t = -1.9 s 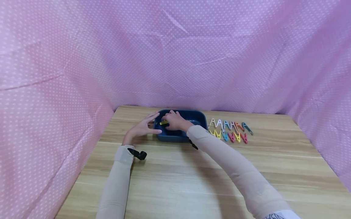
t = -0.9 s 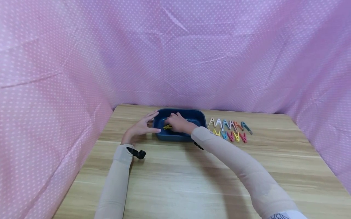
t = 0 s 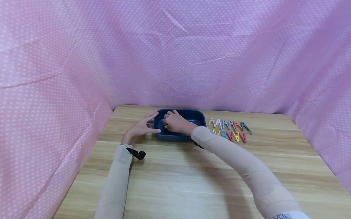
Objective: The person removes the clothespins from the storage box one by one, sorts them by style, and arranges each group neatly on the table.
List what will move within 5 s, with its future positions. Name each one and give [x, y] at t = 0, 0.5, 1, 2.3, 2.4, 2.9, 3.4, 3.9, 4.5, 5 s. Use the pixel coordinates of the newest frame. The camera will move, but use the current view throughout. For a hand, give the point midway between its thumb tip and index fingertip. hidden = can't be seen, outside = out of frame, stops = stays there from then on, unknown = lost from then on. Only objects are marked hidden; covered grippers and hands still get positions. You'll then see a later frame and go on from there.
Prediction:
yellow clothespin: [166, 127] [176, 125] [186, 123] [238, 123] [240, 124] [249, 126] [253, 133] [252, 135] stops
right hand: [164, 128] [174, 127] [184, 124] [239, 123] [241, 124] [251, 127] [255, 134] [255, 137] [255, 143] [254, 143]

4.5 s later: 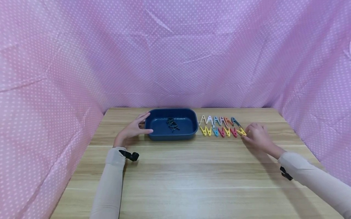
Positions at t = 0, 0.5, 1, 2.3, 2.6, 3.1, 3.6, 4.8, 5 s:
right hand: [245, 137] [244, 137] [242, 137] [236, 129] [226, 121] [201, 117] [184, 120] [177, 129] [176, 129]

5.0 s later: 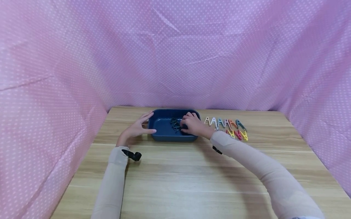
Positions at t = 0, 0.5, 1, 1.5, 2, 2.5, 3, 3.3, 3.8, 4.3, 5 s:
dark green cloud-shaped clip: [177, 127] [177, 126] [177, 126] [177, 127] [178, 129] [178, 128] [178, 129] [178, 128] [181, 127] [192, 122] [205, 119]
right hand: [180, 130] [181, 131] [181, 131] [181, 131] [181, 131] [182, 130] [182, 129] [182, 129] [186, 126] [197, 121] [212, 119]

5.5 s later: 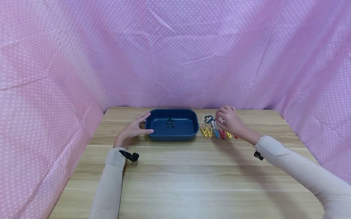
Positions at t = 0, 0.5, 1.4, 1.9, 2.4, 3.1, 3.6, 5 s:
dark green cloud-shaped clip: [210, 120] [211, 132] [209, 145] [207, 145] [206, 144] stops
right hand: [217, 121] [219, 131] [215, 146] [213, 150] [210, 150] [209, 149] [208, 149] [187, 126]

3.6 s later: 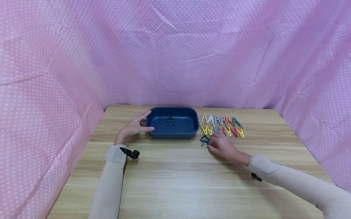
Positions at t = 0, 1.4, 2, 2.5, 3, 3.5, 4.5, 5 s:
right hand: [208, 147] [187, 124] [174, 124] stops

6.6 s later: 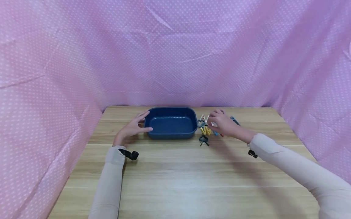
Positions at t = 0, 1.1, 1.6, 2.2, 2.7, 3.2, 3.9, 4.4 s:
dark green cloud-shaped clip: [202, 124] [214, 140] stops
right hand: [208, 127] [221, 144] [220, 145] stops

